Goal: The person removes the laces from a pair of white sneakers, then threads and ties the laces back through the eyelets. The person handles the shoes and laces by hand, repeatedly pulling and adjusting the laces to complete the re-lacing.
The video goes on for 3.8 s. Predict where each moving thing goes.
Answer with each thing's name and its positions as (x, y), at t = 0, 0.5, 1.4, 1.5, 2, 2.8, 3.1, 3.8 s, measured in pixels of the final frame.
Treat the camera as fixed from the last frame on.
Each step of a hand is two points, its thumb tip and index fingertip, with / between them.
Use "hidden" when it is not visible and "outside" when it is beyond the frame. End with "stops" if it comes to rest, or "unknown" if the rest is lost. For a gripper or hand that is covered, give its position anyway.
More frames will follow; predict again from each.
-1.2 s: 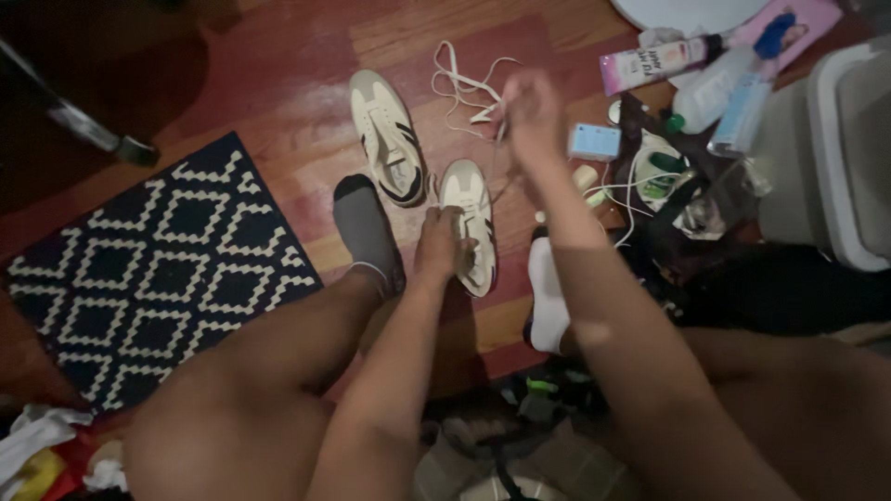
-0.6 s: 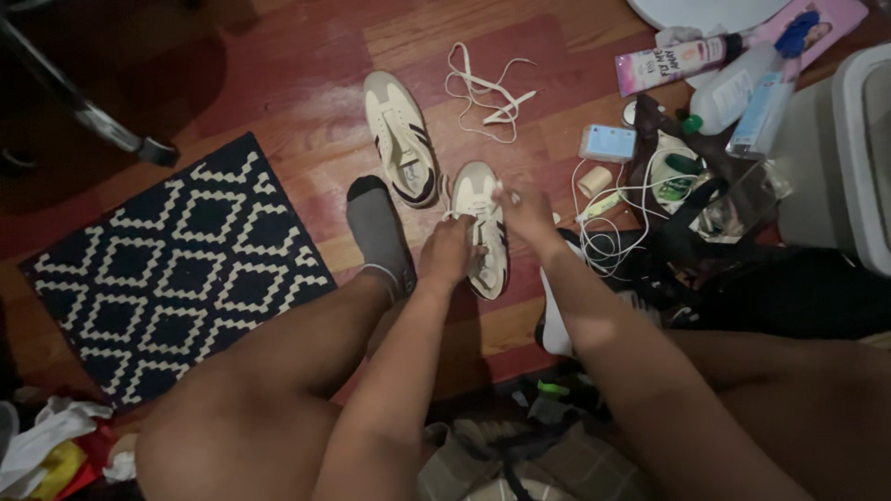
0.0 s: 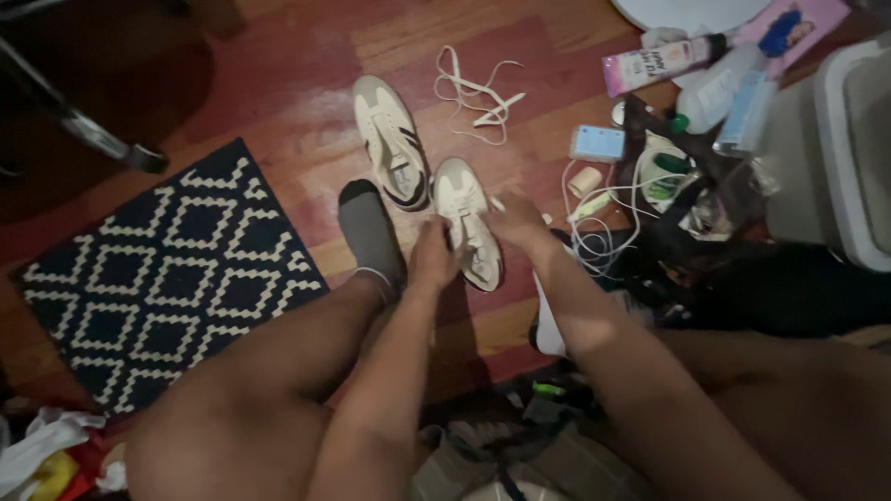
white shoelace: (469, 209) (468, 198) (480, 205) (480, 207) (440, 245) (473, 283) (449, 197) (480, 218)
left hand: (468, 246)/(449, 223) (470, 246)/(457, 230) (452, 236)/(446, 233) (446, 219)/(442, 219) (384, 135)/(396, 127) (373, 101)/(402, 89) (412, 99)/(409, 102) (450, 227)/(441, 197)
right hand: (481, 213)/(494, 201) (498, 130)/(494, 141) (501, 170)/(494, 166) (508, 156)/(500, 148) (489, 111)/(497, 118) (580, 106)/(500, 104) (514, 81)/(488, 64) (502, 127)/(505, 112)

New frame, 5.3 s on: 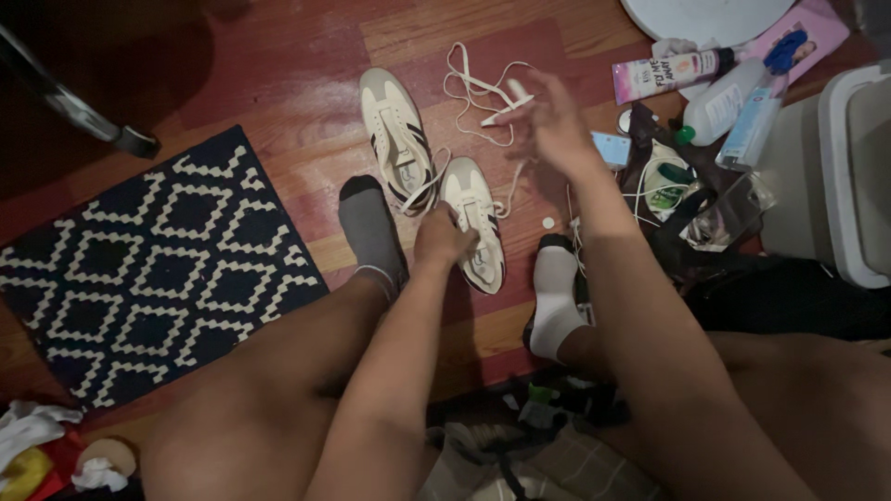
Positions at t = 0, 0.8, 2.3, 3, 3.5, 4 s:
white shoelace: (487, 207) (473, 203) (491, 173) (480, 195) (470, 199) (468, 196)
left hand: (474, 234)/(453, 219) (469, 215)/(455, 204) (453, 188)/(470, 186) (477, 201)/(470, 183) (462, 179)/(456, 182) (453, 190)/(434, 180)
right hand: (533, 104)/(526, 78) (496, 201)/(489, 205) (520, 143)/(506, 147) (482, 194)/(488, 196) (475, 193)/(478, 195) (478, 205)/(484, 200)

